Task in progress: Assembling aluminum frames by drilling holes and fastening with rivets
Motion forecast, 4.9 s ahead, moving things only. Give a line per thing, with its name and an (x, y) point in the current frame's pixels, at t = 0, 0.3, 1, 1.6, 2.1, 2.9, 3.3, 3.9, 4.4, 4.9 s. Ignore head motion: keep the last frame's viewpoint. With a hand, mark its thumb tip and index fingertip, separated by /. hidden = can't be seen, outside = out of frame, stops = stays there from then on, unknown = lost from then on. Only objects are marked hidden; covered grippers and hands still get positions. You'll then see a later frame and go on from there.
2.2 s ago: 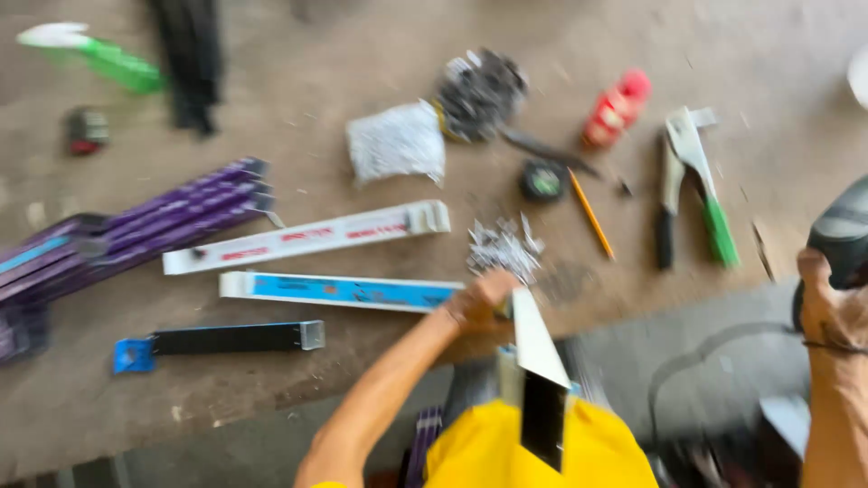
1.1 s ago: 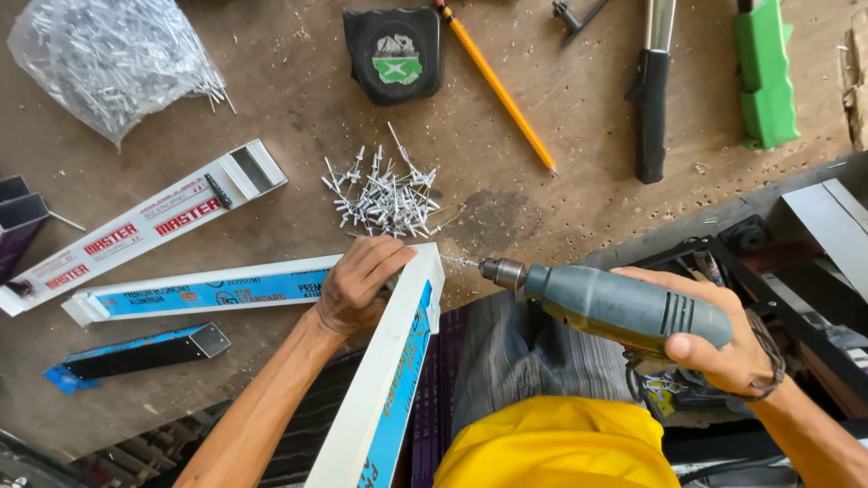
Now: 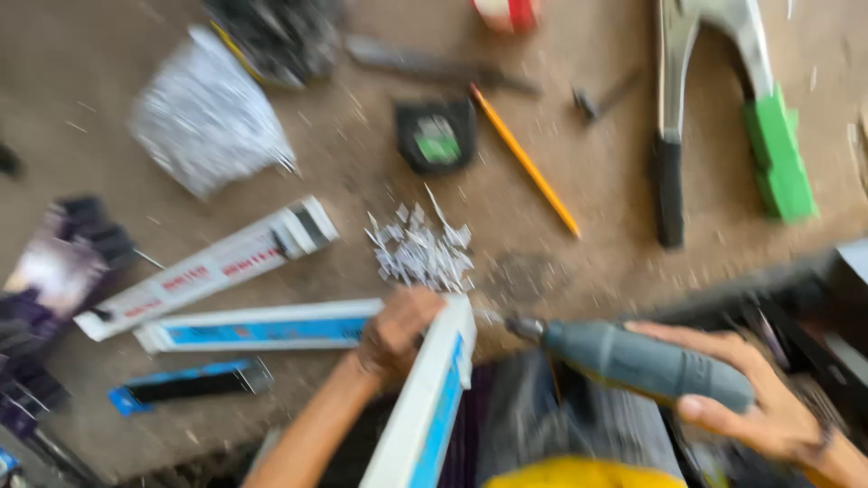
grey-blue corded electric drill: (640, 363) (642, 316) (647, 319) (646, 323) (648, 323) (641, 306) (640, 311) (636, 318) stops
white aluminum tube with blue label: (423, 396) (446, 353) (436, 388) (440, 384) (439, 382) (438, 380) (440, 383) (431, 383) stops
left hand: (431, 335)/(441, 305) (434, 340)/(446, 309) (442, 328)/(440, 297) (442, 322)/(439, 295) (441, 319)/(439, 295) (443, 322)/(438, 296) (445, 325)/(439, 296) (439, 325)/(436, 295) stops
right hand: (678, 408)/(635, 332) (683, 318)/(622, 296) (674, 307)/(626, 292) (678, 313)/(628, 292) (680, 310)/(634, 297) (667, 309)/(621, 283) (662, 327)/(618, 286) (658, 340)/(615, 289) (650, 348)/(604, 287) (649, 350)/(603, 288)

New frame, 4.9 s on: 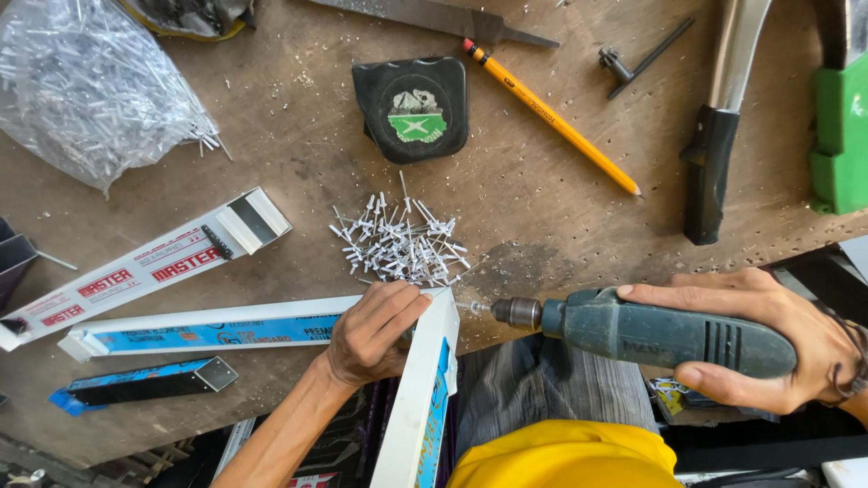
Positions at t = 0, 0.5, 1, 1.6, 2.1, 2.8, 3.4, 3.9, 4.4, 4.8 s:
grey-blue corded electric drill: (658, 335) (660, 341) (651, 321) (658, 343) (657, 345) (639, 336) outside outside outside outside
hand riveter with green and black handles: (773, 102) (773, 102) (773, 102) (773, 102) (773, 102) (773, 102) (773, 102) (773, 102) outside outside
white aluminum tube with blue label: (422, 390) (422, 393) (419, 410) outside outside outside outside outside stops
white aluminum tube with blue label and end brackets: (228, 331) (228, 332) (223, 334) (204, 364) (215, 359) (206, 349) (182, 400) (181, 411) stops
left hand: (426, 335)/(425, 301) (423, 336)/(424, 302) (417, 339)/(424, 306) (414, 347)/(429, 313) (419, 345)/(426, 308) (420, 357)/(423, 303) (434, 327)/(434, 301) (351, 264)/(346, 238) (416, 140)/(413, 139) (354, 326)/(347, 318)
right hand: (681, 373)/(623, 294) (680, 379)/(627, 301) (679, 358)/(627, 294) (679, 338)/(628, 285) (682, 338)/(631, 280) (674, 328)/(627, 280) outside outside (677, 117)/(747, 63) outside

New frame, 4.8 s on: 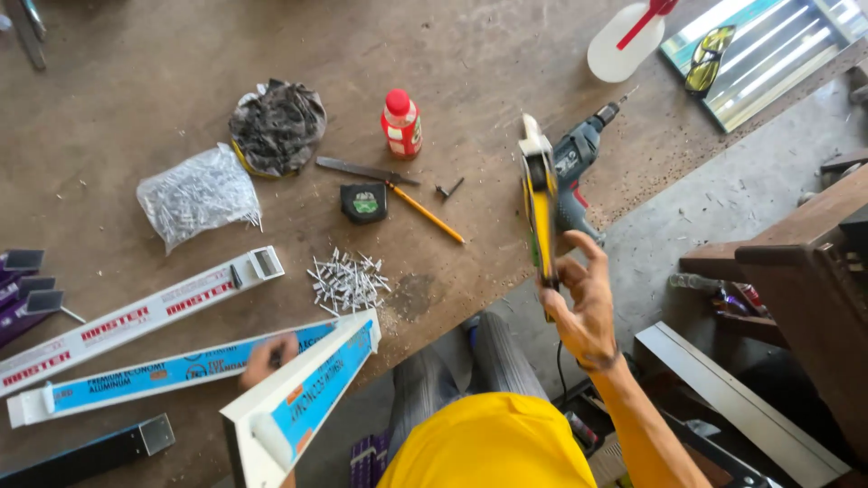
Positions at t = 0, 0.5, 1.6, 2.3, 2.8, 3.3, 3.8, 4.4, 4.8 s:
hand riveter with green and black handles: (540, 210) (526, 350) (529, 358) (498, 356) (487, 367) (467, 359) (461, 351) (454, 344) (447, 343)
white aluminum tube with blue label: (305, 386) (305, 386) (305, 386) (305, 386) (303, 433) (376, 388) (386, 362) (394, 339) (393, 334)
white aluminum tube with blue label and end brackets: (170, 375) (170, 375) (170, 375) (170, 375) (213, 367) (247, 358) (253, 350) (254, 343) (255, 338)
single white blind rivet: hidden (459, 320) (474, 314) (443, 306) (434, 335) (417, 329) hidden hidden hidden
left hand: (309, 331)/(305, 328) (446, 314)/(435, 295) (459, 312)/(449, 304) (452, 352)/(412, 329) (374, 352)/(374, 329) (399, 329)/(402, 318) (398, 322)/(401, 315) (393, 322)/(399, 315) (391, 318)/(399, 314)
right hand: (541, 277)/(554, 245) (533, 349)/(503, 358) (533, 360)/(510, 372) (500, 381)/(521, 396) (482, 395)/(503, 395) (456, 380)/(477, 389) (453, 374)/(477, 383) (437, 380)/(458, 381) (438, 382)/(462, 378)

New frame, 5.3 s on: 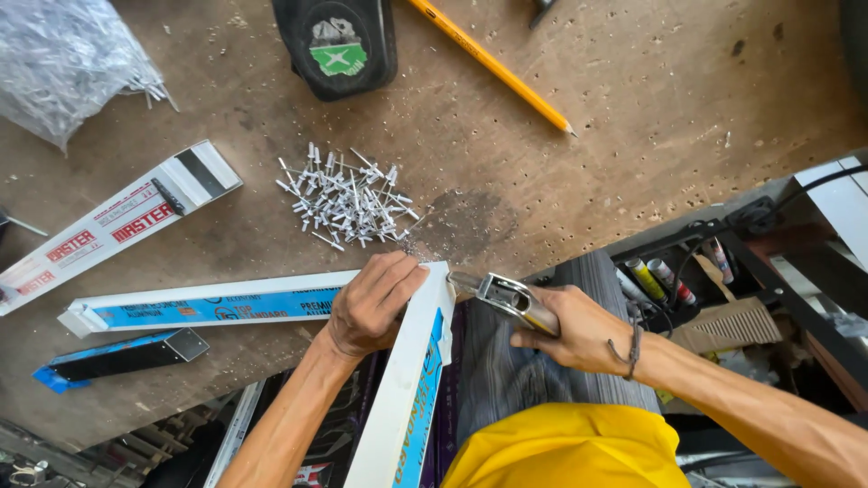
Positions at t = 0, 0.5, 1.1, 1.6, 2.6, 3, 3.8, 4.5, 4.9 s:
hand riveter with green and black handles: (518, 304) (520, 310) (548, 314) (537, 314) (525, 324) (548, 322) (825, 405) (708, 27) (690, 89)
white aluminum tube with blue label: (407, 380) (412, 364) (420, 373) (417, 361) (408, 411) (385, 459) outside outside outside
white aluminum tube with blue label and end brackets: (228, 305) (230, 301) (241, 299) (238, 298) (231, 308) (216, 318) (185, 351) outside outside
left hand: (415, 291)/(429, 271) (414, 285)/(428, 267) (422, 289)/(431, 267) (418, 284)/(427, 265) (423, 293)/(429, 269) (421, 298)/(427, 271) (424, 279)/(425, 266) outside outside
right hand: (511, 338)/(528, 326) (494, 340)/(513, 354) (573, 356)/(538, 359) (529, 335)/(541, 349) (492, 340)/(518, 361) (588, 354)/(524, 347) (818, 425)/(842, 428) (674, 64)/(690, 41) (373, 462)/(358, 363)

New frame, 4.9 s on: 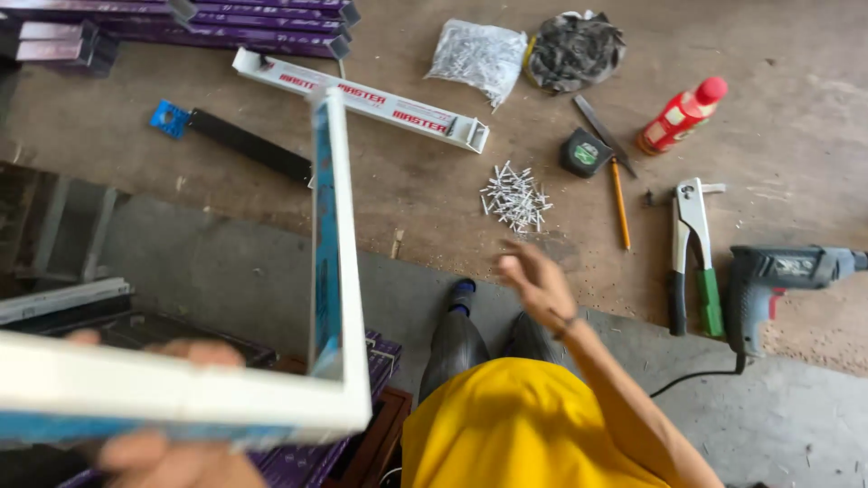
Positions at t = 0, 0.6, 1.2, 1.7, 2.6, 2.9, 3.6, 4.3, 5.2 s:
grey-blue corded electric drill: (780, 271) (780, 271) (780, 271) (780, 271) (780, 271) (780, 271) (780, 271) (780, 271) (761, 278)
white aluminum tube with blue label: (170, 393) (89, 268) (179, 183) (162, 160) (212, 151) (215, 148) (206, 151) (230, 148) (345, 145)
white aluminum tube with blue label and end brackets: (335, 237) (421, 246) (367, 226) (378, 212) (374, 209) (373, 206) (364, 209) (368, 206) (420, 203)
black aluminum tube with blue label: (251, 146) (251, 146) (257, 147) (390, 71) (697, 210) (640, 209) (569, 258) (532, 300) (395, 296)
left hand: (197, 367)/(134, 414) (167, 258)/(155, 256) (231, 182)/(219, 173) (244, 178)/(226, 169) (479, 263)/(496, 237) (485, 267)/(497, 234) (487, 266)/(498, 235) (510, 277)/(528, 244) (519, 284)/(523, 253)
right hand: (503, 263)/(498, 241) (465, 240)/(464, 231) (313, 182)/(322, 152) (391, 153)/(420, 117) (610, 290)/(598, 304) (522, 259)/(517, 245) (494, 259)/(511, 228) (669, 292)/(709, 282) (712, 277)/(802, 276)

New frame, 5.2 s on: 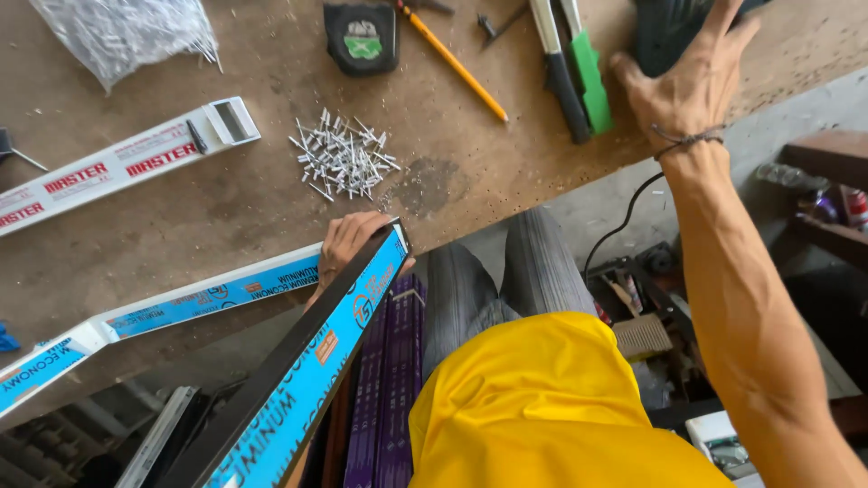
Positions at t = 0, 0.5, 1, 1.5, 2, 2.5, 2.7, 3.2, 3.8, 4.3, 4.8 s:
grey-blue corded electric drill: (678, 30) (621, 112) (569, 188) (521, 258) (512, 245) (518, 245) (517, 246) (521, 220) (518, 222) (521, 217) (516, 205)
white aluminum tube with blue label: (41, 369) (93, 306) (136, 264) (151, 246) (119, 256) (125, 255) (127, 250) (135, 235) (145, 231) (141, 228) (145, 222)
white aluminum tube with blue label and end brackets: (224, 293) (241, 266) (258, 242) (254, 239) (234, 246) (239, 246) (240, 244) (237, 235) (245, 232) (248, 228) (251, 225)
black aluminum tube with blue label: (315, 359) (305, 324) (334, 301) (347, 296) (347, 295) (344, 300) (345, 297) (352, 287) (352, 279) (355, 275) (355, 272)
left hand: (413, 255)/(390, 221) (388, 243)/(376, 221) (370, 230)/(377, 222) (368, 241)/(373, 229) (366, 242)/(371, 228) (363, 241)/(371, 228) (362, 240)/(371, 228) (360, 239)/(369, 227) (363, 236)/(369, 225) stops

